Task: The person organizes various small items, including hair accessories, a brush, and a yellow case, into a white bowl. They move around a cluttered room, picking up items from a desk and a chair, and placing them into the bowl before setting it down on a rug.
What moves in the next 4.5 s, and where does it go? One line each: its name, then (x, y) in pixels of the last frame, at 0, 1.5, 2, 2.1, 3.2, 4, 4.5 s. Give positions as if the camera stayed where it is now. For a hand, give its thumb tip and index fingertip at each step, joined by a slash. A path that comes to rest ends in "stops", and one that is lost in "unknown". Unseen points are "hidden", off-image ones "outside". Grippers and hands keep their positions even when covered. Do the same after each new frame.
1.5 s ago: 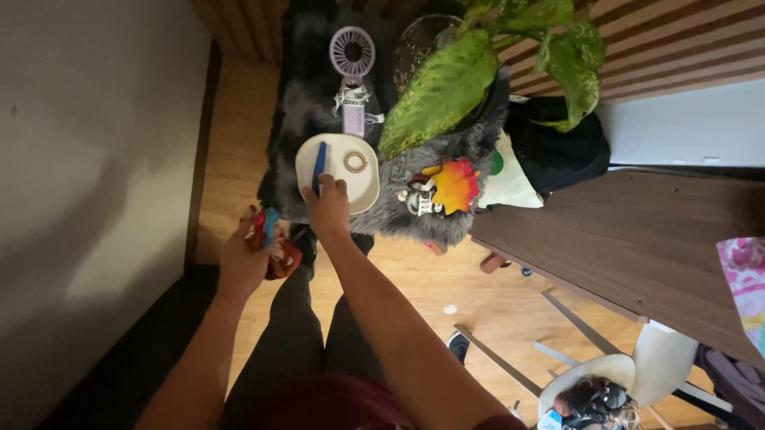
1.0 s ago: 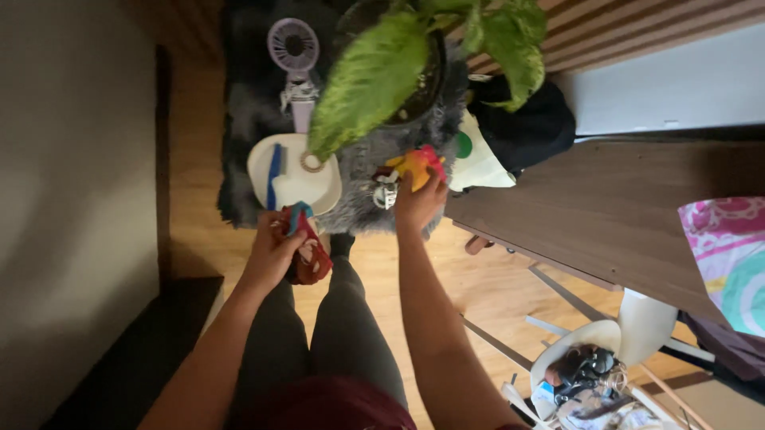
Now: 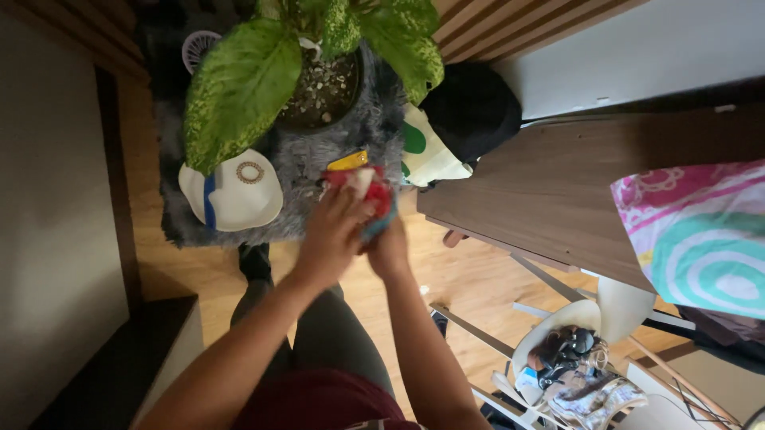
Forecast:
red cartoon-print cloth: (368, 198) (268, 191) (244, 209) (245, 210) (262, 233) (268, 218) (263, 209)
red and yellow sun-shaped ornament: (349, 183) (293, 194) (253, 187) (247, 185) (204, 185) stops
flat yellow case: (348, 161) (348, 161) (348, 161) (348, 161) (348, 161) (329, 164) (330, 159)
left hand: (363, 226)/(372, 199) (256, 195)/(254, 192) (244, 204)/(237, 208) (244, 207)/(236, 210) (244, 207)/(254, 222) (246, 198)/(257, 210) (260, 200)/(263, 205)
right hand: (386, 206)/(374, 200) (336, 202)/(340, 194) (315, 196)/(315, 186) (309, 193)/(307, 184) (371, 173)/(368, 161) (354, 179)/(357, 165) (358, 165)/(358, 161)

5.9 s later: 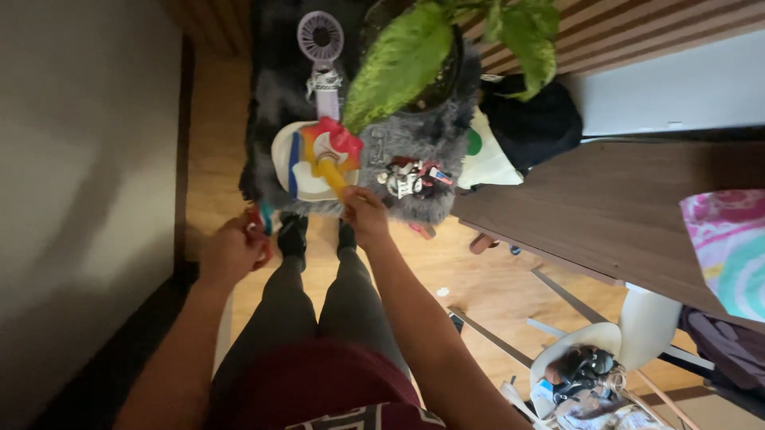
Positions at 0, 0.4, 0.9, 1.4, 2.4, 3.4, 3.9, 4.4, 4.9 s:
red cartoon-print cloth: (259, 232) (273, 222) (271, 222) (288, 231) (272, 207) (265, 242) (292, 231) (313, 229) (310, 250)
flat yellow case: (333, 177) (312, 155) (276, 161) stops
small blue, red and white tube: (440, 176) (440, 176) (440, 176) (440, 176) (440, 176) (440, 176) (403, 185) (393, 217) (346, 298)
clear plastic hair clip: (378, 146) (378, 146) (378, 146) (351, 143) (310, 235) (306, 143) (305, 159) (303, 179) (302, 205)
left hand: (262, 235)/(251, 220) (280, 225)/(268, 215) (282, 219)/(265, 216) (284, 210)/(287, 231) (285, 203)/(269, 205) (282, 224)/(269, 232) (296, 219)/(290, 227) (317, 215)/(320, 227) (324, 240)/(319, 243)
right hand: (348, 192)/(350, 188) (325, 178)/(330, 175) (350, 178)/(350, 173) (360, 153)/(374, 160) (328, 250)/(321, 232) (330, 143)/(329, 139) (406, 192)/(406, 186) (387, 219)/(392, 213) (339, 290)/(351, 262)

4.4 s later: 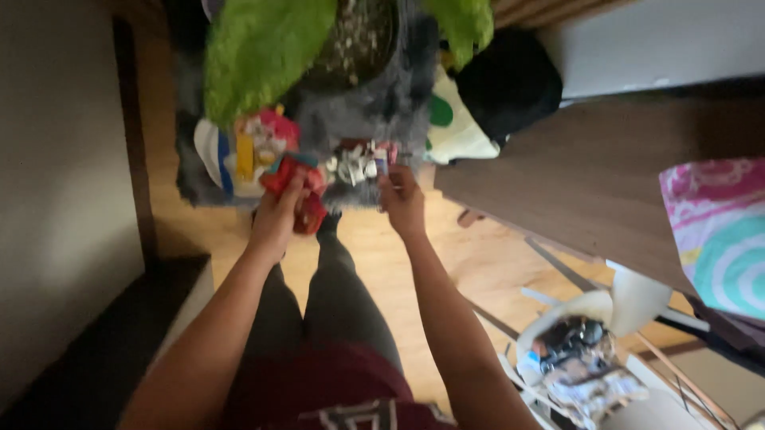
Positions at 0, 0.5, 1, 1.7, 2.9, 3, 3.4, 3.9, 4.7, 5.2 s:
red cartoon-print cloth: (300, 191) (297, 212) (315, 243) (288, 256) (264, 208) (275, 201) (311, 183) (299, 184) (244, 211) (251, 197)
small blue, red and white tube: (382, 170) (329, 257) (328, 257) (342, 239) (296, 144) stops
small dark red bottle: (353, 146) (353, 146) (353, 146) (353, 146) (353, 146) (353, 146) (372, 114) (388, 115) (331, 191) (248, 210)
clear plastic hair clip: (283, 128) (270, 153) (270, 153) (270, 153) (270, 153) (270, 153) hidden hidden hidden hidden
left hand: (303, 175)/(308, 189) (311, 200)/(307, 205) (329, 246)/(313, 249) (305, 262)/(292, 244) (271, 204)/(260, 211) (284, 193)/(275, 202) (320, 178)/(315, 180) (313, 174)/(303, 176) (244, 219)/(251, 213) (269, 191)/(252, 198)
right hand: (381, 178)/(387, 172) (331, 254)/(342, 224) (330, 258)/(340, 232) (361, 217)/(365, 218) (368, 135)/(368, 134) (384, 128)/(384, 124) (386, 123)/(384, 118) (397, 127)/(395, 121) (365, 190)/(360, 188) (296, 204)/(301, 198)

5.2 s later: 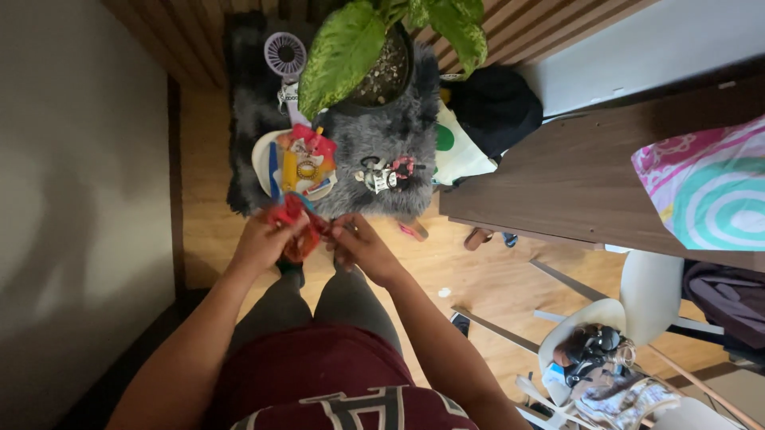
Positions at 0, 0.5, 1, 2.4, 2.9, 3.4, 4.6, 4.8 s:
red cartoon-print cloth: (298, 226) (270, 212) (217, 184) (240, 152) (280, 191) (283, 189) (304, 178) (312, 212)
small dark red bottle: (320, 227) (300, 209) (236, 168) (254, 160) stops
silver pill blister pack: (381, 179) (381, 179) (381, 179) (381, 179) (354, 168) (364, 141) (352, 122) (352, 122)
thick black hair tie: (371, 162) (371, 162) (371, 162) (371, 162) (371, 162) (371, 162) (337, 183) (330, 215)
left hand: (313, 219)/(297, 226) (293, 205)/(276, 206) (216, 168)/(204, 174) (243, 156)/(232, 164) (282, 174)/(270, 178) (286, 176)/(283, 176) (321, 173)/(308, 172) (322, 216)/(315, 205)
right hand: (336, 227)/(338, 223) (322, 210)/(319, 206) (298, 206)/(295, 196) (301, 184)/(292, 170) (355, 168)/(355, 156) (356, 135)/(354, 128) (336, 185)/(334, 174) (336, 214)/(338, 206)

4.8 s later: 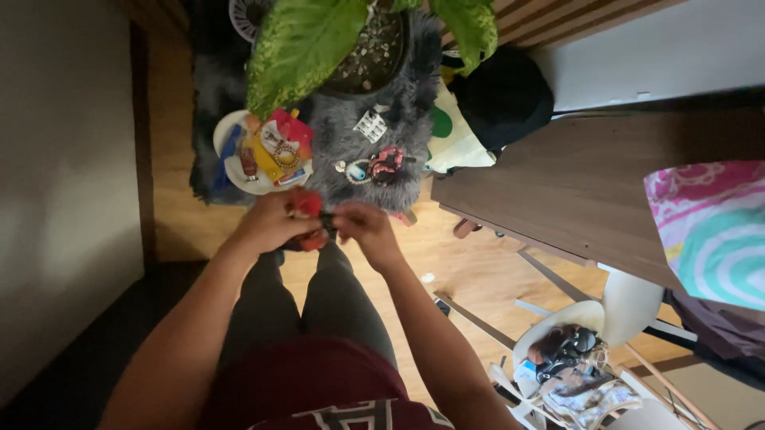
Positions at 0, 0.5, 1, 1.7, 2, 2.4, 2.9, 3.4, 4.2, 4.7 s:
red cartoon-print cloth: (308, 220) (320, 233) (288, 227) (322, 240) (310, 261) (237, 228) (206, 218) (195, 199) (202, 208) (210, 212)
thick black hair tie: (327, 221) (342, 226) hidden hidden hidden (221, 262) (186, 230) (155, 195) (173, 204) (182, 212)
thin dark hair tie: (382, 177) (382, 177) (379, 170) (364, 231) (321, 260) (305, 223) (277, 119) (269, 104) (244, 104) (244, 104)
left hand: (320, 227)/(312, 210) (329, 240)/(309, 237) (300, 231)/(289, 219) (332, 242)/(329, 228) (318, 269)/(324, 226) (258, 225)/(247, 206) (218, 209)/(208, 196) (216, 194)/(207, 179) (215, 202)/(206, 189) (223, 201)/(205, 187)
right hand: (336, 222)/(339, 213) (348, 231)/(355, 223) (378, 182)/(377, 173) (375, 235)/(374, 227) (337, 252)/(332, 243) (321, 218)/(327, 209) (302, 139)/(308, 130) (304, 123)/(310, 119) (313, 111)/(319, 110) (286, 121)/(292, 111)

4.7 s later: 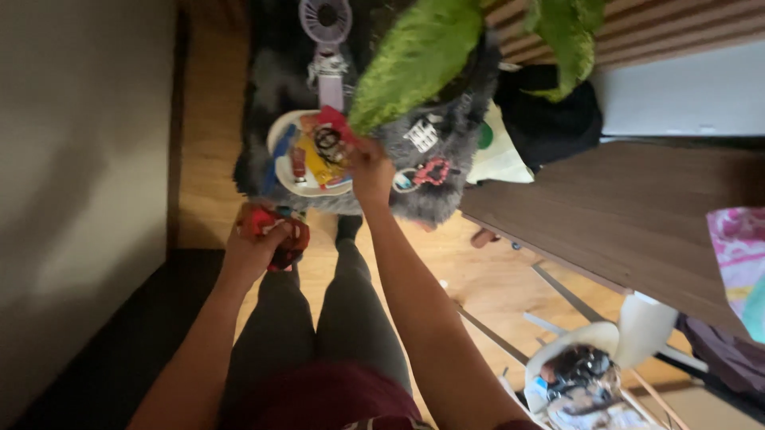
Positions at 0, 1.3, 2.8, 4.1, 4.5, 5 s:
red cartoon-print cloth: (280, 235) (339, 285) (284, 273) (269, 156) (345, 174) (372, 160)
thick black hair tie: (287, 245) (315, 99) stops
pink beaded bracelet: (433, 172) hidden (333, 256) (316, 101) stops
white pearl bracelet: (405, 180) (405, 180) (405, 180) (405, 180) (405, 180) (413, 146)
left hand: (294, 226)/(276, 211) (357, 295)/(352, 275) (308, 295)/(301, 267) (282, 158)/(272, 144) (360, 178)/(340, 169) (394, 173)/(368, 156)
right hand: (350, 149)/(355, 139) (336, 301)/(335, 274) (342, 283)/(345, 265) (364, 131)/(353, 118) (413, 144)/(415, 145) (409, 157)/(413, 150)

